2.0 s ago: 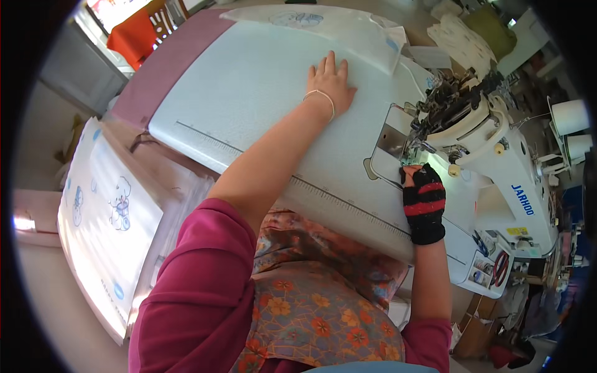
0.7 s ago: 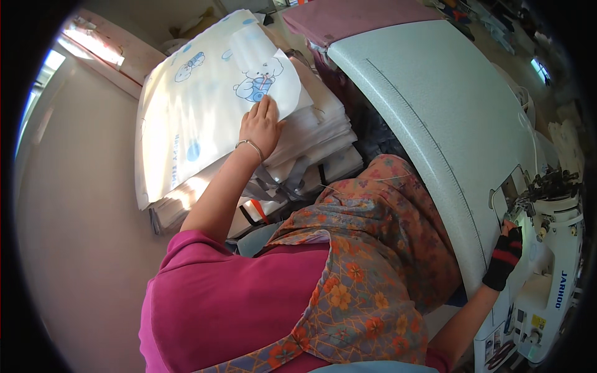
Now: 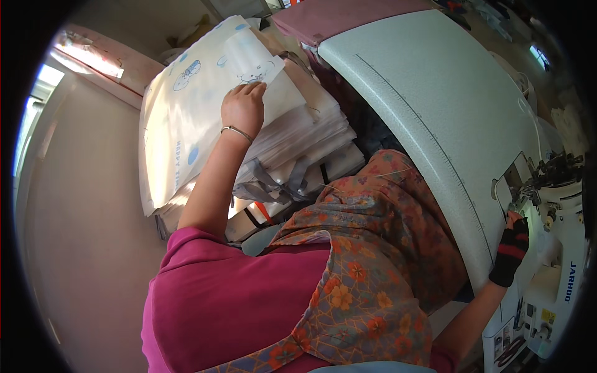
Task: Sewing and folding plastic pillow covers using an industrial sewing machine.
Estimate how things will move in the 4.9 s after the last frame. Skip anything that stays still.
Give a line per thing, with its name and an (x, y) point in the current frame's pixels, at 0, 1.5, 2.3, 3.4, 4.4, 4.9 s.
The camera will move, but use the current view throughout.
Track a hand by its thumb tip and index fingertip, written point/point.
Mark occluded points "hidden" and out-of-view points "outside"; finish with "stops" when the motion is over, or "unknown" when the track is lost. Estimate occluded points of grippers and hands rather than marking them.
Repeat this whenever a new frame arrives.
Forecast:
white plastic pillow cover with blue bear print: (207, 107) (208, 111) (203, 106) (195, 104) (347, 92) (390, 102)
left hand: (258, 96)/(263, 88) (273, 112)/(269, 103) (261, 91)/(259, 98) (266, 104)/(263, 101) (472, 93)/(464, 88) (493, 119)/(490, 112)
right hand: (511, 219)/(510, 212) (510, 218)/(509, 212) (510, 218)/(510, 211) (505, 215)/(505, 212) (411, 215)/(417, 194) (401, 203)/(404, 189)

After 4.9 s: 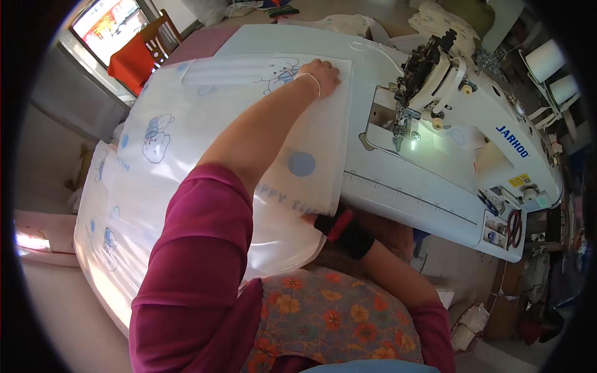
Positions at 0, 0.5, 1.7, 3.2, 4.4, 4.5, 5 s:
white plastic pillow cover with blue bear print: (224, 154) (238, 144) (254, 124) (239, 128) stops
left hand: (335, 82)/(331, 77) (342, 64)/(341, 64) (342, 56)/(340, 55) (343, 67)/(345, 64) stops
right hand: (298, 216)/(295, 202) (312, 226)/(311, 209) (336, 155)/(335, 138) (337, 154)/(336, 147) (336, 152)/(338, 151) (335, 151)/(337, 151) (339, 155)/(338, 150)

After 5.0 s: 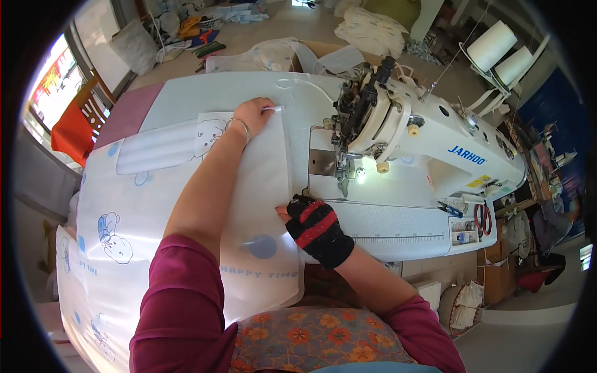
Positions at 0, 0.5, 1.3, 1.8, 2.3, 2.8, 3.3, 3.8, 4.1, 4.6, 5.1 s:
white plastic pillow cover with blue bear print: (182, 210) (176, 208) (173, 211) (184, 217) (186, 221) (186, 218) (183, 219) (209, 252) (220, 254) (213, 250) (218, 248)
left hand: (272, 111)/(272, 107) (272, 111)/(274, 108) (273, 112)/(275, 108) (271, 108)/(272, 106) (271, 108)/(273, 105) (277, 126)/(274, 121) unknown
right hand: (287, 216)/(284, 211) (287, 217)/(283, 211) (286, 215)/(282, 210) (286, 214)/(283, 209) (287, 216)/(283, 210) (292, 215)/(286, 205) (279, 163)/(283, 157) (302, 300)/(294, 292) (316, 292)/(309, 281) (321, 283)/(314, 277) (315, 302)/(310, 286)

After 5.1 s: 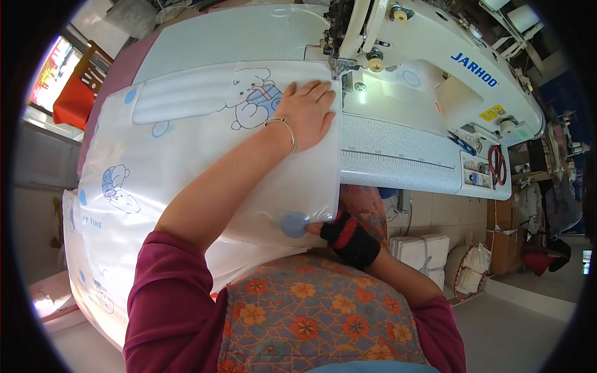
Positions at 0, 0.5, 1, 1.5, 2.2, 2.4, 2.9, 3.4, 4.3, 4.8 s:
white plastic pillow cover with blue bear print: (205, 168) (210, 158) (212, 137) (198, 144) (194, 140) (198, 138) (202, 137) (200, 138) (232, 143) (234, 144)
left hand: (327, 112)/(330, 93) (329, 101)/(325, 78) (326, 88)/(320, 63) (318, 107)/(322, 84) (318, 163)/(324, 132) (324, 160)/(327, 131) unknown
right hand: (308, 228)/(305, 211) (308, 216)/(307, 200) (309, 208)/(305, 193) (305, 211)/(300, 198) (304, 204)/(300, 190) (304, 204)/(302, 189) (299, 204)/(302, 177) (304, 203)/(306, 180) (287, 191)/(283, 178) (288, 192)/(281, 185)

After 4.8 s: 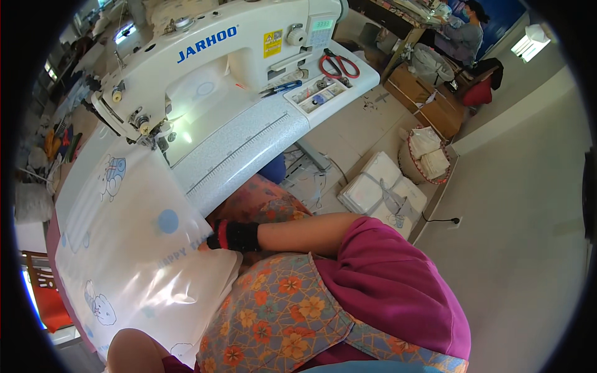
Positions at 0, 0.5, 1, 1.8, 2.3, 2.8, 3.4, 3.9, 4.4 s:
white plastic pillow cover with blue bear print: (142, 247) (129, 260) (124, 264) (121, 264) (121, 270) (127, 273) (131, 267) (131, 270) (129, 299)
right hand: (198, 246)/(194, 245) (206, 247)/(207, 251) (210, 239)/(208, 239) (210, 246)/(206, 239) (208, 245)/(207, 245) (212, 248)/(208, 248) (214, 244)/(205, 239) (214, 242)/(206, 242) (200, 254)/(192, 253)

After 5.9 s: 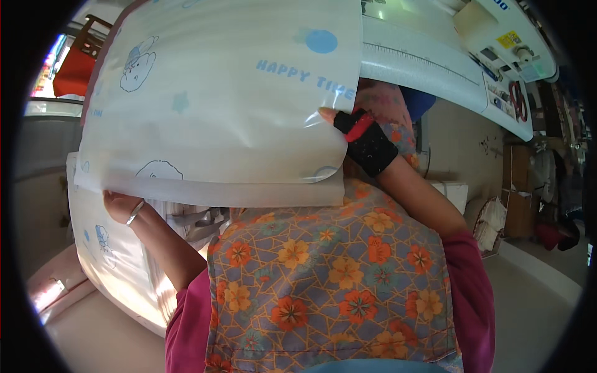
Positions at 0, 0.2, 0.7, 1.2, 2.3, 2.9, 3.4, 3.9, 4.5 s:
white plastic pillow cover with blue bear print: (219, 84) (223, 86) (225, 81) (226, 77) (240, 65) (242, 59) (242, 31) (253, 17) (249, 11)
left hand: (103, 180)/(105, 169) (97, 135)/(84, 120) (212, 52)/(204, 32) (194, 45)/(193, 35) (352, 21)/(352, 5) (354, 36)/(355, 23) (357, 32)/(351, 15) (333, 73)/(341, 44) (279, 82)/(297, 60)
right hand: (323, 109)/(315, 106) (321, 111)/(313, 109) (323, 106)/(314, 92) (318, 96)/(309, 88) (334, 100)/(327, 91) (331, 114)/(326, 107) (337, 87)/(332, 88) (357, 76)/(352, 73) (379, 66)/(364, 49)

